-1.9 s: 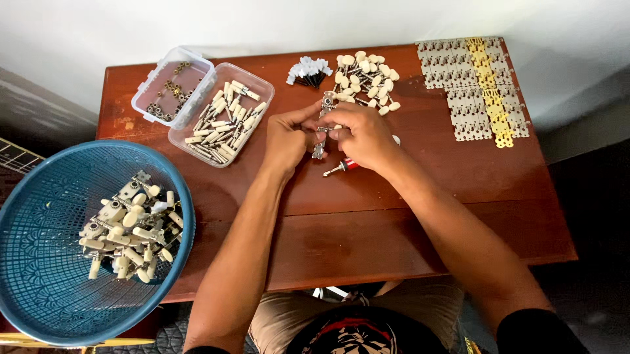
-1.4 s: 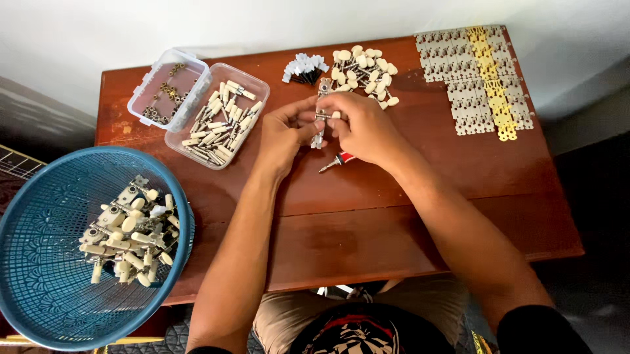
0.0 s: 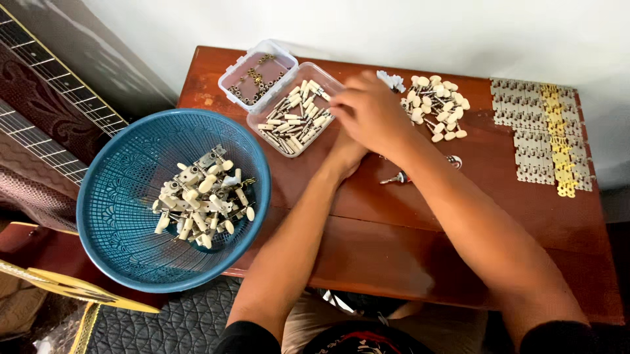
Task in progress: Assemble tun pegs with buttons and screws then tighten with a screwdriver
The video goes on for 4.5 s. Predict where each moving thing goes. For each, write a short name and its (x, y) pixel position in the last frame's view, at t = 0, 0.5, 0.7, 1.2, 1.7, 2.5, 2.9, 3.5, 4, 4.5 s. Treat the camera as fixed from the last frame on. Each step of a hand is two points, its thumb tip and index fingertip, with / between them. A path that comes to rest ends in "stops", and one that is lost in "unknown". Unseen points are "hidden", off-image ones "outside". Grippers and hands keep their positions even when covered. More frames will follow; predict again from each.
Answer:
metal tuner plate assembly: (398, 124) (398, 116) (399, 117) (397, 124) (406, 135) (408, 141) (407, 147) (401, 145) (401, 145) (406, 148)
cream tuning button with shaft: (410, 133) (409, 129) (410, 128) (411, 127) (417, 142) (420, 146) (420, 152) (414, 148) (414, 150) (418, 152)
cream-sleeved tuner post: hidden hidden hidden (448, 116) hidden hidden hidden hidden (449, 140) hidden
left hand: (388, 126)/(388, 119) (388, 123)/(389, 116) (387, 123)/(389, 116) (399, 134)/(393, 113) (408, 146)/(407, 123) (414, 155)/(416, 138) (416, 162)/(418, 140) (412, 160)/(410, 141) (409, 160)/(405, 143) (407, 159)/(409, 148)
right hand: (332, 108)/(333, 107) (301, 108)/(303, 107) (303, 105)/(304, 100) (445, 121)/(447, 109) (412, 142)/(414, 129) (409, 150)/(410, 137) (410, 152)/(412, 139) (409, 156)/(411, 139) (448, 144)/(452, 135) outside/(623, 347)

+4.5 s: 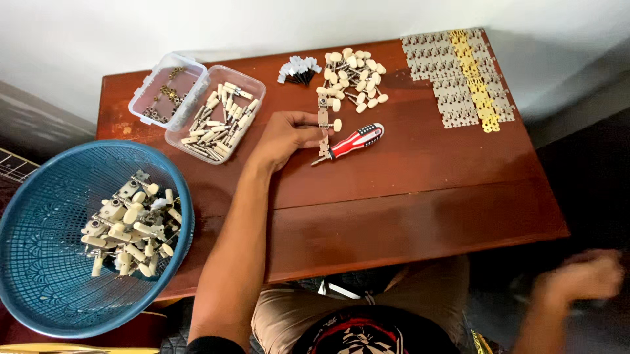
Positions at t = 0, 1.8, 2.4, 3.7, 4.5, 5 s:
small brass gear: hidden hidden hidden hidden (305, 98) (320, 119)
left hand: (326, 135)/(328, 124) (321, 129)/(321, 117) (319, 129)/(323, 121) (309, 126)/(307, 115) (328, 132)/(326, 114) (328, 131)/(327, 115)
right hand: (602, 255)/(580, 253) (435, 36)/(441, 56) (235, 49)/(260, 61) (173, 98)/(183, 101) (302, 98)/(301, 95) (325, 120)/(323, 117)

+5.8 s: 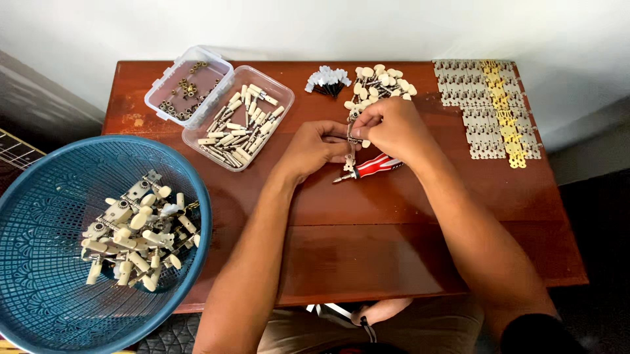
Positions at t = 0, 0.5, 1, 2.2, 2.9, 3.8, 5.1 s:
metal tuner plate assembly: (350, 144) (351, 143) (352, 141) (341, 123) (346, 128) (350, 141) (350, 142)
cream tuning button with shaft: (364, 144) (365, 143) (366, 143) (353, 119) (360, 127) (364, 141) (364, 139)
left hand: (357, 152)/(355, 134) (357, 151)/(355, 134) (361, 131)/(359, 130) (338, 115)/(348, 109) (348, 120)/(353, 114) (358, 132)/(356, 129) (350, 132)/(349, 135)
right hand: (356, 137)/(355, 131) (357, 133)/(355, 126) (356, 137)/(357, 132) (354, 122)/(351, 128) (354, 129)/(351, 124) (352, 137)/(355, 137) (352, 131)/(359, 133)

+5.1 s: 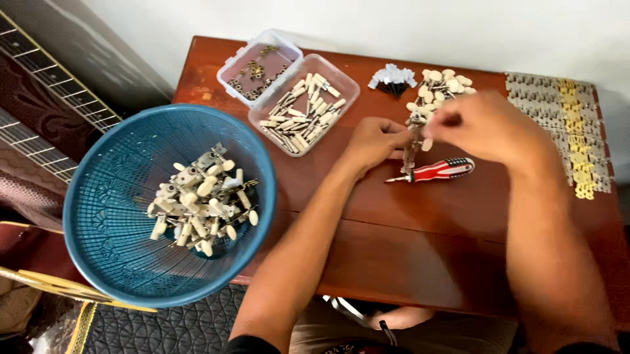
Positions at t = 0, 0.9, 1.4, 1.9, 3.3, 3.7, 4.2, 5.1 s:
stars-and-stripes screwdriver: (437, 171) (437, 171) (437, 171) (437, 171) (437, 171) (437, 171) (437, 171) (495, 120)
left hand: (413, 135)/(410, 139) (400, 132)/(392, 139) (417, 141)/(412, 136) (416, 143)/(413, 136) (417, 144)/(413, 139) (417, 143)/(413, 139) (415, 143)/(412, 139) (411, 142)/(412, 144)
right hand: (420, 134)/(425, 137) (273, 64)/(274, 74) (417, 134)/(417, 125) (419, 144)/(421, 116) (425, 142)/(422, 114) (423, 140)/(420, 116) (453, 186)/(452, 158) (505, 110)/(513, 102)

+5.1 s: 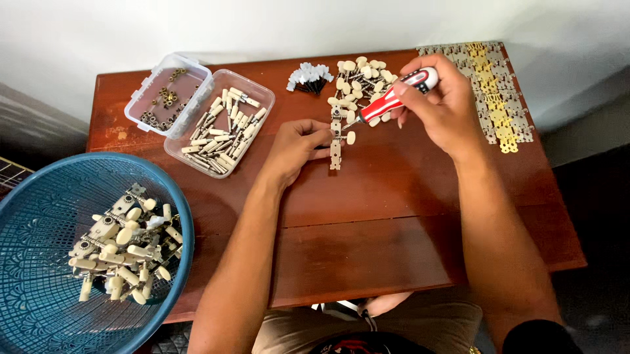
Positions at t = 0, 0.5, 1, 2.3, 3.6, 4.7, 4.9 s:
stars-and-stripes screwdriver: (394, 98) (385, 103) (364, 106) (350, 109) stops
right hand: (397, 88)/(404, 79) (388, 92)/(395, 82) (359, 107)/(364, 89) (329, 94)/(344, 67) (362, 114)/(329, 98) (341, 94)/(354, 82) (339, 105)/(349, 77)

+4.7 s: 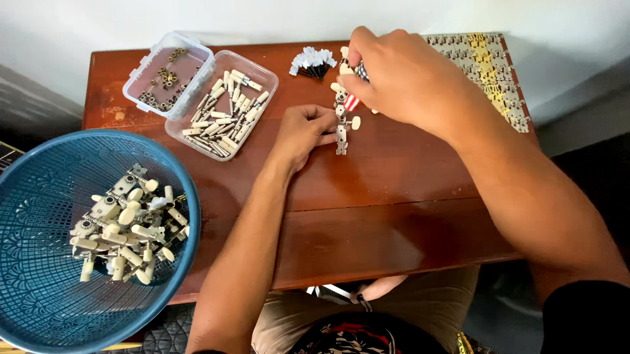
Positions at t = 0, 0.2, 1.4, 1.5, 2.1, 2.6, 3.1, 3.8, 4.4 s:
left hand: (335, 120)/(341, 121) (334, 119)/(338, 120) (335, 117)/(338, 120) (333, 119)/(335, 123) (332, 121)/(328, 126) (332, 121)/(323, 128) (334, 118)/(330, 126) stops
right hand: (350, 76)/(362, 64) (347, 87)/(358, 59) (332, 82)/(356, 56) (352, 93)/(355, 66) (336, 73)/(363, 57) (344, 87)/(359, 59) (350, 78)/(355, 60) (348, 92)/(350, 63) (341, 75)/(357, 57)

